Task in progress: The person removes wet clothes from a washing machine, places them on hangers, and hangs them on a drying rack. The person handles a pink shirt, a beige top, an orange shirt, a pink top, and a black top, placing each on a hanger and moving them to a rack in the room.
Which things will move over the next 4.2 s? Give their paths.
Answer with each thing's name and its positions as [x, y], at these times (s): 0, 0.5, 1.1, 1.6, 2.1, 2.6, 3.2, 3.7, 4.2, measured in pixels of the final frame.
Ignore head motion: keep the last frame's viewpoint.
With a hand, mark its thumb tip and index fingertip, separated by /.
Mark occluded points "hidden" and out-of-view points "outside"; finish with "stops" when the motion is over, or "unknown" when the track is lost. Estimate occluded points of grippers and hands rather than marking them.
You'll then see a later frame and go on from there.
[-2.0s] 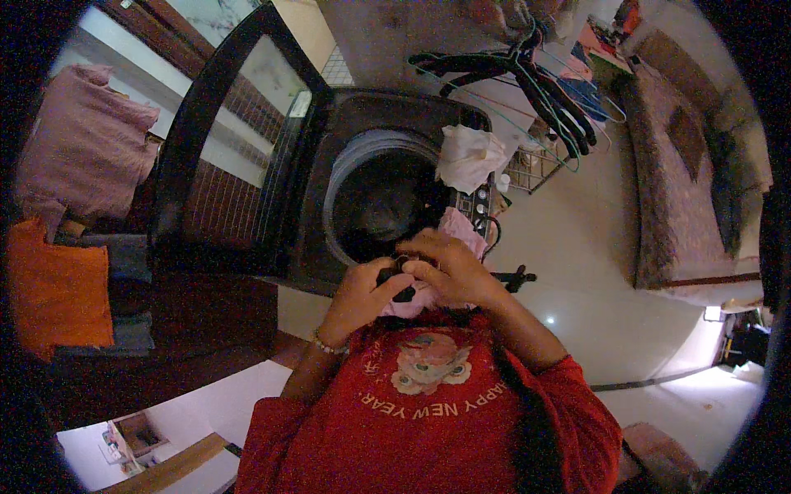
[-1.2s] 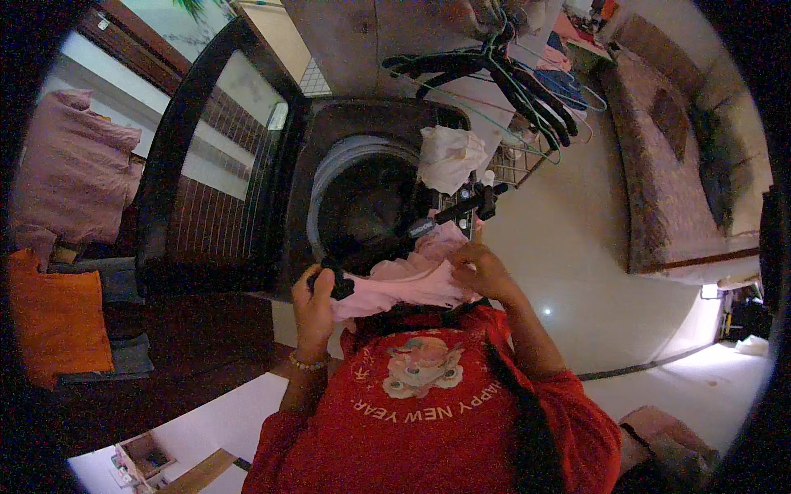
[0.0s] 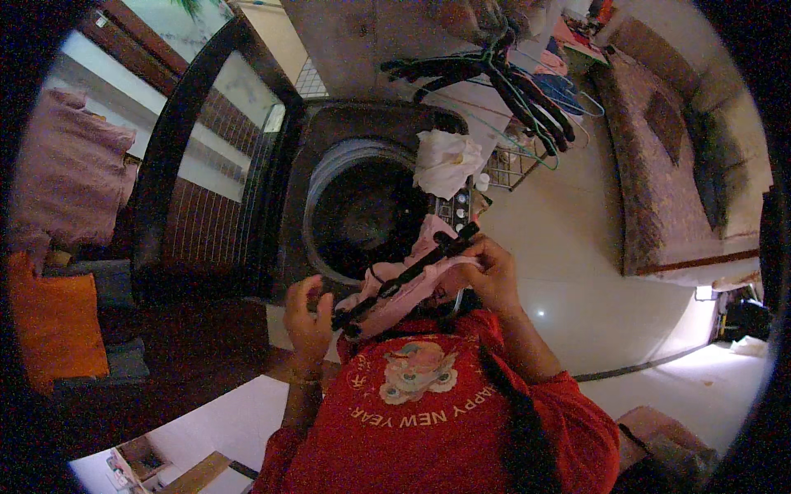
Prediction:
pink printed T-shirt: [405, 287] [420, 287] [423, 287] [424, 282] [418, 275] [404, 272] [228, 370] [56, 291] [54, 154]
black clip hanger: [405, 274] [414, 268] [417, 268] [424, 271] [425, 268] [375, 262] [151, 362] hidden hidden
left hand: [331, 297]/[319, 278] [404, 265]/[399, 257] [405, 264]/[401, 258] [417, 272]/[411, 263] [397, 281]/[387, 259] [279, 330]/[279, 308] outside/[129, 480] unknown
right hand: [463, 263]/[468, 262] [458, 301]/[456, 291] [453, 283]/[453, 275] [454, 274]/[458, 271] [446, 274]/[449, 273] [470, 199]/[458, 189] [396, 305]/[372, 295] [288, 320]/[269, 316] [254, 285]/[261, 266]

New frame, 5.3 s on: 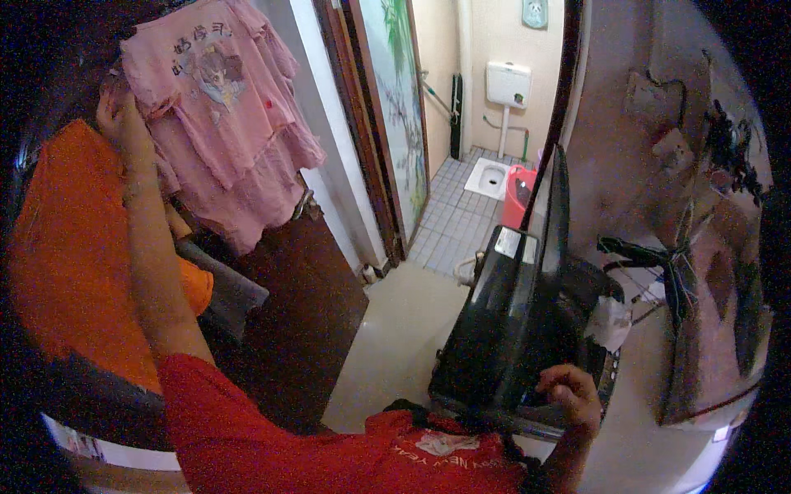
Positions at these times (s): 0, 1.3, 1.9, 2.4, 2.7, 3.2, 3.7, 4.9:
black jeans: hidden [498, 362] [484, 357] [532, 339] [565, 315] [556, 316] [619, 333] [668, 409]
left hand: [126, 91]/[116, 92] [510, 354]/[506, 352] [506, 356]/[501, 354] [521, 321]/[517, 321] [532, 299]/[530, 291] [582, 332]/[594, 306] [586, 354]/[596, 336] [666, 463]/[664, 466]
right hand: [558, 387]/[550, 376] [655, 410]/[644, 412] [647, 404]/[638, 407] [643, 385]/[634, 385] [624, 377]/[617, 374] [553, 375]/[583, 338] [643, 371]/[659, 349] [668, 419]/[660, 408]

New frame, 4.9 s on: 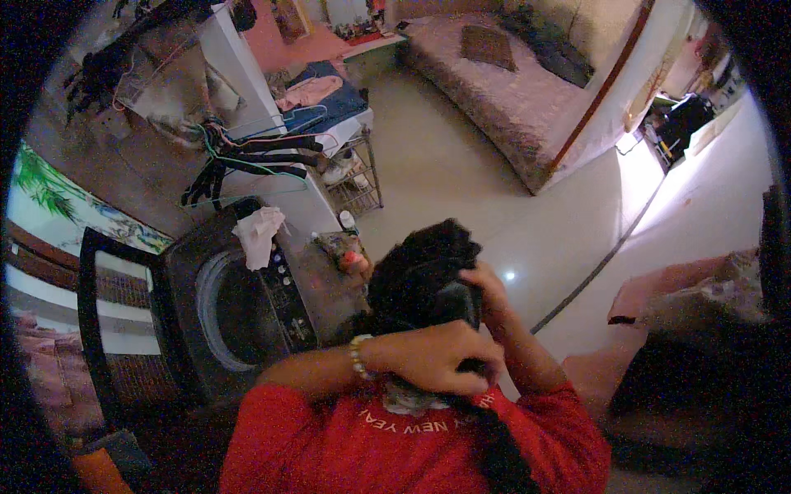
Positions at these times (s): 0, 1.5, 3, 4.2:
black jeans: [423, 282] [447, 210] [416, 173] [352, 264]
left hand: [477, 391]/[487, 386] [434, 164]/[449, 141] [332, 142]/[347, 138] [340, 236]/[346, 236]
right hand: [461, 274]/[441, 261] [507, 194]/[501, 171] [534, 187]/[522, 184] [277, 166]/[274, 159]

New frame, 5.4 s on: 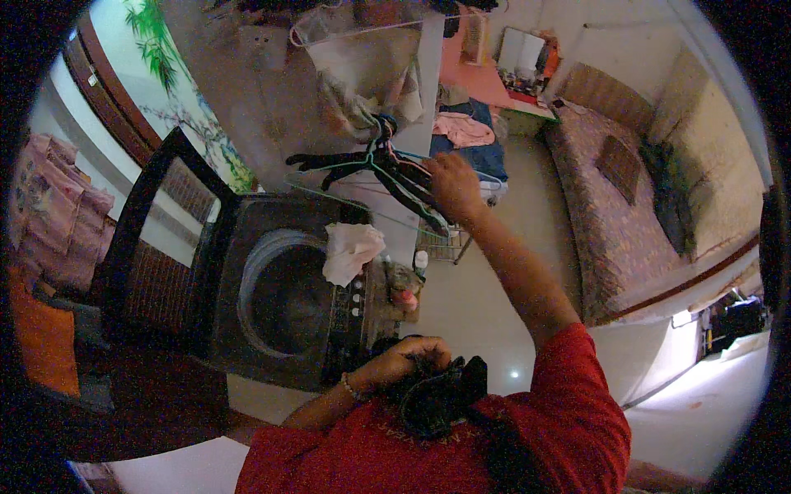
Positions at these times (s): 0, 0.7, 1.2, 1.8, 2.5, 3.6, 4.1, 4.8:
black jeans: [439, 393] [434, 393] [442, 402] [477, 397] [583, 345] [566, 355] [562, 371] [551, 382]
black padded hanger: hidden [396, 173] [411, 155] [577, 244] [606, 378] [541, 380] [533, 385] [558, 379]
left hand: [437, 366]/[442, 363] [427, 369]/[437, 365] [443, 373]/[448, 371] [474, 343]/[481, 347] [578, 284]/[586, 298] [574, 316]/[571, 322] [589, 330]/[578, 344] [580, 324]/[571, 342]
right hand: [436, 178]/[424, 165] [396, 213]/[403, 203] [458, 197]/[453, 178] [570, 318]/[577, 301] [624, 387]/[616, 370] [554, 385]/[538, 370] [545, 385]/[563, 372] [569, 381]/[584, 363]

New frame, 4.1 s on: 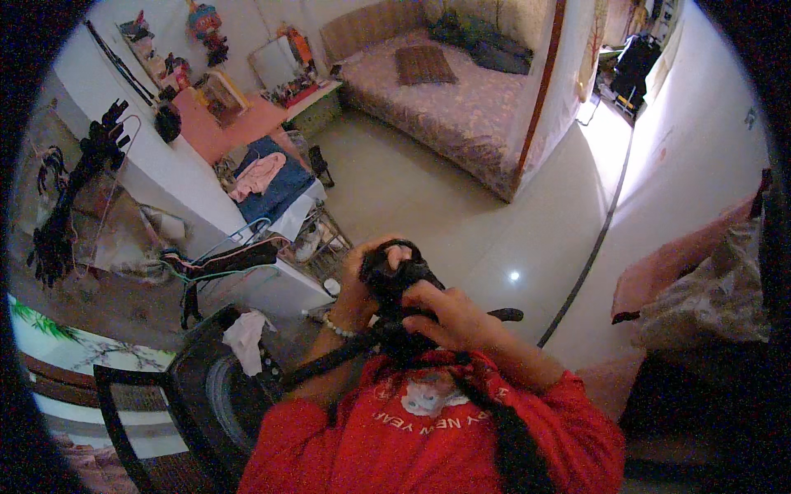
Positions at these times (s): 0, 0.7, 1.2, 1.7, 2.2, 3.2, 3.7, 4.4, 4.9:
black jeans: [402, 296] [400, 315] [389, 296] [419, 263] [430, 260] [408, 289] [404, 298] [421, 282] [430, 294]
black padded hanger: [393, 329] [409, 304] [435, 263] [503, 198] [505, 206] [427, 196] [371, 232] [368, 215] [421, 242]
left hand: [377, 246]/[388, 264] [367, 249]/[379, 268] [351, 246]/[352, 239] [328, 237]/[332, 217] [389, 302]/[388, 296] [315, 131]/[356, 173] [258, 155]/[296, 207] [359, 166]/[363, 199] [428, 186]/[424, 223]
right hand: [411, 317]/[411, 294] [426, 294]/[420, 269] [447, 265]/[432, 245] [501, 208]/[489, 184] [505, 216]/[501, 193] [448, 303]/[450, 277] [501, 272]/[503, 267] [537, 240]/[536, 234] [480, 291]/[478, 258]

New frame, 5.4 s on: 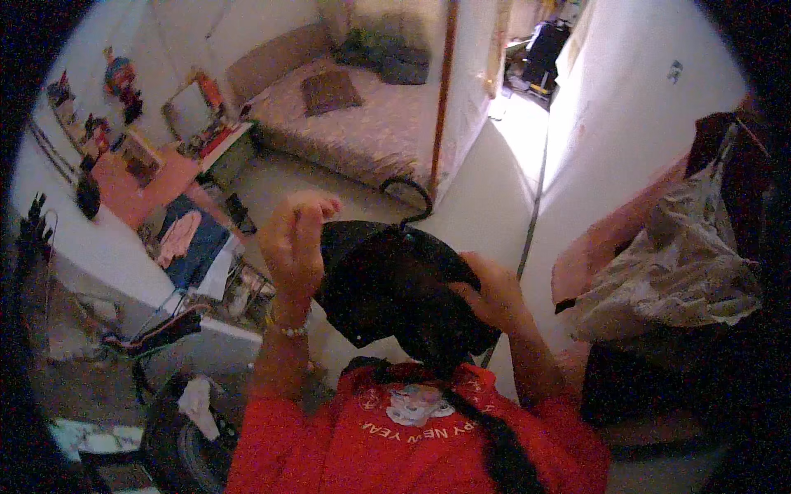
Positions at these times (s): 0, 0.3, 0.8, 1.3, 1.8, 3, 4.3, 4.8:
black jeans: [402, 290] [448, 265] [496, 212] [475, 170] [477, 161] [486, 155] [477, 183] [479, 183]
black padded hanger: [402, 225] [440, 206] [498, 160] [497, 136] [497, 129] [506, 120] [494, 144] [496, 141]
beige lace camisole: [661, 272] [661, 272] [661, 272] [661, 272] [663, 300] [667, 304] [661, 306] [667, 292]
left hand: [331, 212]/[337, 203] [459, 207]/[456, 185] [517, 164]/[530, 173] [509, 146]/[520, 160] [509, 136]/[519, 151] [520, 128]/[532, 143] [508, 153]/[516, 165] [509, 149]/[519, 161]
right hand: [452, 286]/[455, 260] [471, 274]/[478, 255] [551, 235]/[570, 212] unknown

